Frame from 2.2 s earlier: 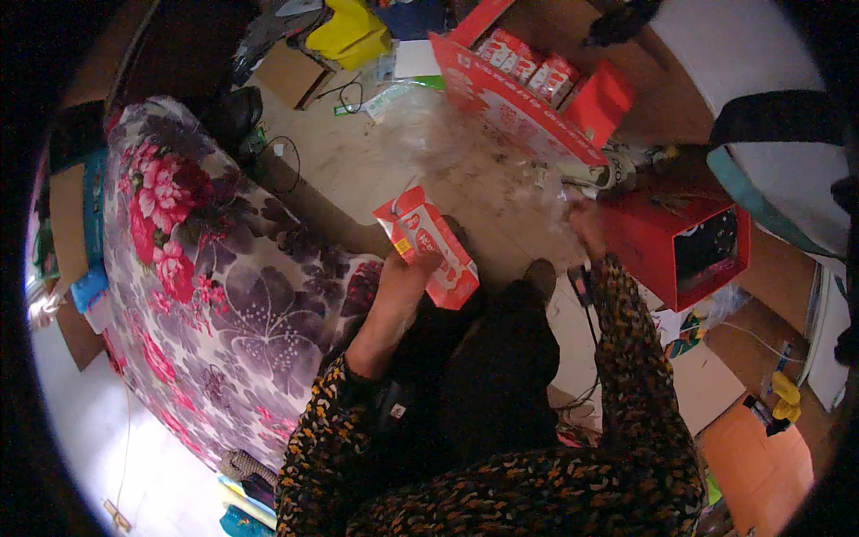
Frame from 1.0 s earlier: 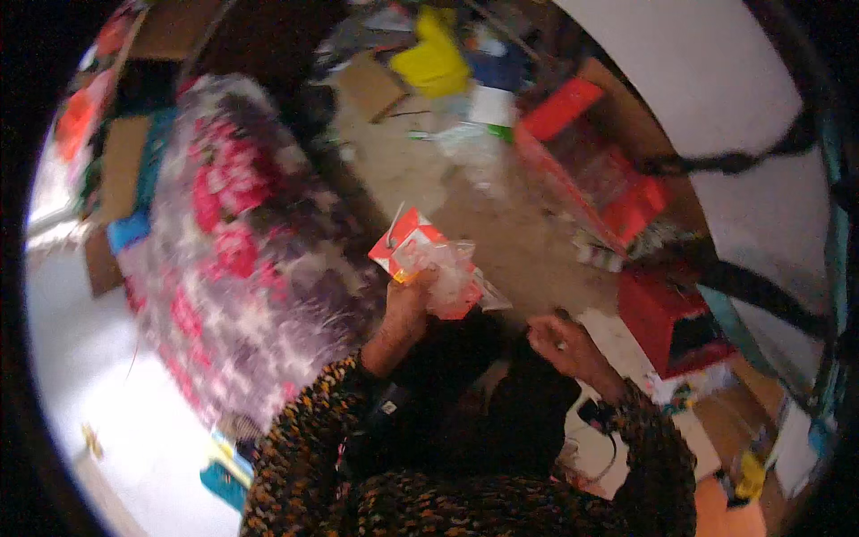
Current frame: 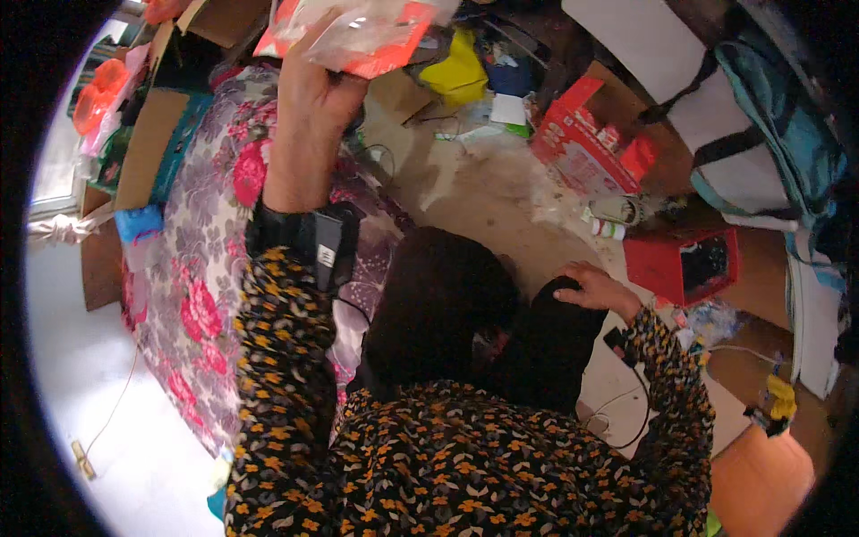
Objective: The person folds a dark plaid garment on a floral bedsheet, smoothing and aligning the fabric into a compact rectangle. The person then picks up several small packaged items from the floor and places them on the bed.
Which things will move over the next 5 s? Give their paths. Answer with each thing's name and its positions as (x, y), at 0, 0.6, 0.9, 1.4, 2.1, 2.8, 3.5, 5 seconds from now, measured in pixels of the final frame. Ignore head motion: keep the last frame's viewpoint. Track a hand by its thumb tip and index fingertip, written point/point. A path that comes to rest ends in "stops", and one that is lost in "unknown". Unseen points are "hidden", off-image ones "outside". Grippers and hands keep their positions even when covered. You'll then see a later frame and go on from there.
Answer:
red and white milk carton with straw: (346, 34) (388, 110) (383, 109) (381, 106) (379, 104) (380, 105) (377, 106) (360, 106)
clear wrapper with barcode: (369, 30) (400, 98) (380, 100) (380, 99) (388, 89) (393, 87) (383, 93) (375, 88)
translucent plastic bag: (491, 161) (491, 161) (507, 165) (522, 170) (574, 146) (632, 144) (611, 118) (611, 118)
left hand: (336, 25)/outside (383, 100)/(385, 96) (365, 99)/(371, 91) (366, 98)/(369, 92) (377, 99)/(376, 90) (371, 98)/(375, 93) (364, 98)/(370, 93) (357, 97)/(354, 93)
right hand: (556, 299)/(557, 277) (513, 187)/(525, 188) (514, 178)/(522, 180) (533, 190)/(529, 188) (590, 175)/(583, 166) (640, 143)/(640, 135) (557, 141)/(559, 127) (525, 141)/(527, 126)

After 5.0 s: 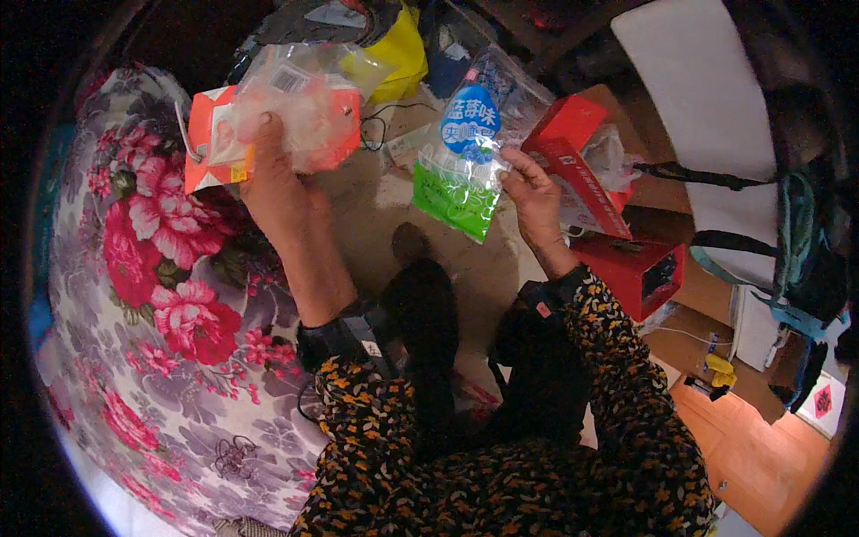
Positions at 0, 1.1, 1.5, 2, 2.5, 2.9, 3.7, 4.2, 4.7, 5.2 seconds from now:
red and white milk carton with straw: (272, 134) (300, 89) (279, 110) (310, 88) hidden hidden (293, 153) (300, 160) (299, 161) (274, 108)
clear wrapper with blue and green print: (470, 145) (374, 66) (341, 81) (379, 72) (338, 79) (317, 86) (263, 100) (276, 95) (281, 95) (328, 75)
white folded tissue: hidden (447, 84) (410, 99) (434, 106) (590, 75) hidden hidden hidden hidden hidden
gold snack wrapper: hidden hidden hidden hidden (480, 128) (480, 128) (480, 128) (471, 123) (484, 132) (382, 39)
left hand: (269, 120)/(260, 109) (396, 113)/(384, 97) (365, 118)/(340, 104) (379, 107)/(364, 96) (337, 109)/(335, 109) (321, 113)/(328, 109) (265, 127)/(269, 113) (278, 126)/(271, 117) (280, 129)/(278, 121) (329, 124)/(335, 120)
right hand: (501, 176)/(503, 153) (424, 158)/(417, 92) (466, 135)/(474, 94) (470, 98)/(484, 76) (655, 98)/(645, 91) unknown

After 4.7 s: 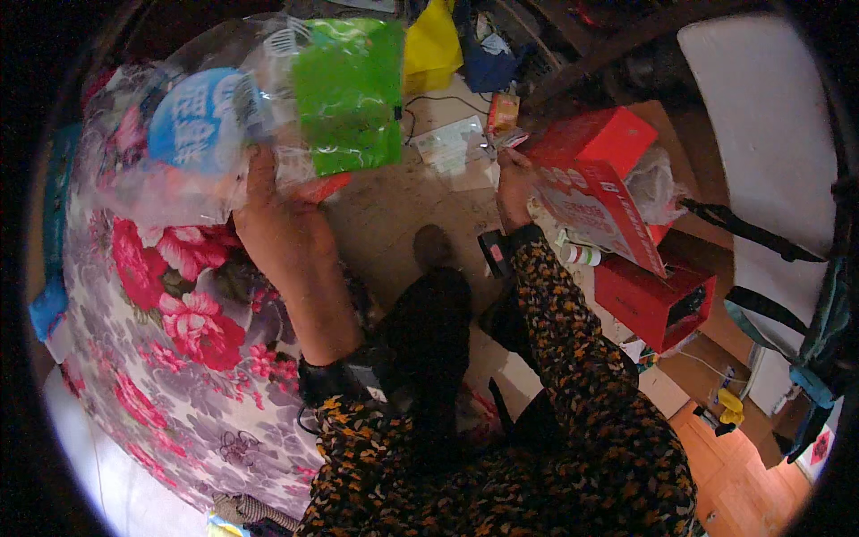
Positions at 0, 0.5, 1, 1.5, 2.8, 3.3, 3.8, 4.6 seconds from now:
red and white milk carton with straw: (289, 181) (260, 124) (290, 160) (319, 192) (319, 184) (335, 171) (341, 163) (343, 161)
clear wrapper with blue and green print: (262, 114) (316, 88) (315, 64) (259, 97) (257, 102) (268, 91) (287, 78) (295, 80)
gold snack wrapper: (507, 140) (234, 148) (304, 109) (276, 133) (239, 160) (235, 156) (251, 149) (263, 140)
red and gold drink carton: (503, 113) (503, 113) (503, 113) (505, 111) (514, 107) (585, 89) (719, 106) hidden
left hand: (265, 150)/(266, 138) (318, 142)/(329, 134) (325, 127)/(317, 115) (277, 159)/(276, 142) (263, 147)/(261, 139) (269, 135)/(280, 127) (276, 131)/(294, 122) (290, 123)/(296, 118)
right hand: (506, 150)/(504, 145) (393, 173)/(383, 125) (352, 171)/(334, 132) (492, 124)/(501, 116) (510, 168)/(543, 112) (570, 186)/(640, 114) (703, 230)/(802, 180) unknown

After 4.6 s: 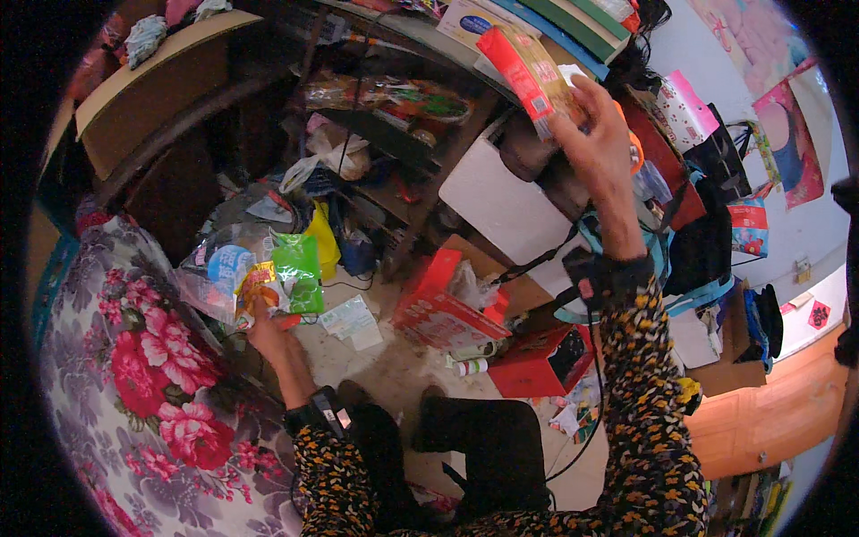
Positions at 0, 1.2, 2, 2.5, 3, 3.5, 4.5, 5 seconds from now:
red and white milk carton with straw: (287, 321) (276, 325) (285, 338) hidden hidden hidden hidden hidden
clear wrapper with blue and green print: (255, 268) (235, 274) (248, 281) (243, 276) (214, 272) (263, 264) (193, 254) (192, 250)
gold snack wrapper: (260, 291) (237, 295) (253, 309) (256, 308) (226, 306) (212, 325) (137, 318) (143, 315)
green and white milk pouch: (346, 318) (346, 318) (352, 297) (300, 276) (279, 288) (245, 297) (172, 285) (172, 282)
left hand: (256, 295)/(255, 294) (245, 299)/(245, 294) (261, 311)/(254, 310) (270, 304)/(267, 301) (263, 311)/(255, 308) (240, 313)/(243, 310) (166, 308)/(168, 302) (182, 305)/(172, 298)
right hand: (550, 114)/(575, 82) (371, 351)/(377, 341) (357, 312)/(362, 305) (310, 315)/(298, 288) (322, 348)/(307, 329) (370, 341)/(385, 329) (380, 337)/(387, 341) (376, 339)/(380, 338)

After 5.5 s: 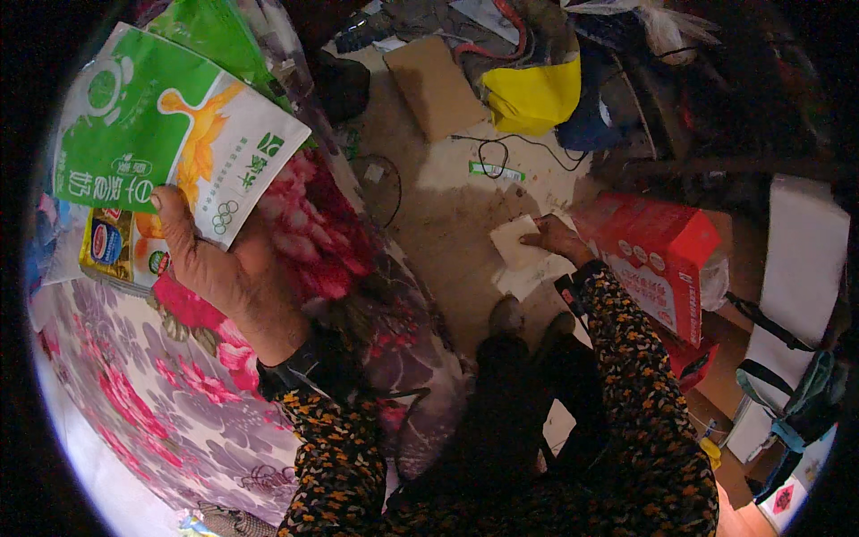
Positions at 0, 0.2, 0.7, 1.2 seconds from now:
clear wrapper with blue and green print: (208, 38) (200, 45) (199, 117) (232, 74)
gold snack wrapper: (121, 250) (119, 254) (122, 257) (135, 237)
green and white milk pouch: (174, 134) (176, 148) (187, 195) (203, 156)
small white paper square: (518, 242) (449, 242) stops
left hand: (152, 201)/(169, 153) (147, 214)/(161, 169) (155, 244)/(168, 194) (177, 213)/(198, 179)
right hand: (519, 241)/(524, 238) (488, 219)/(493, 201) (443, 135)/(459, 100) (488, 124)/(494, 118)

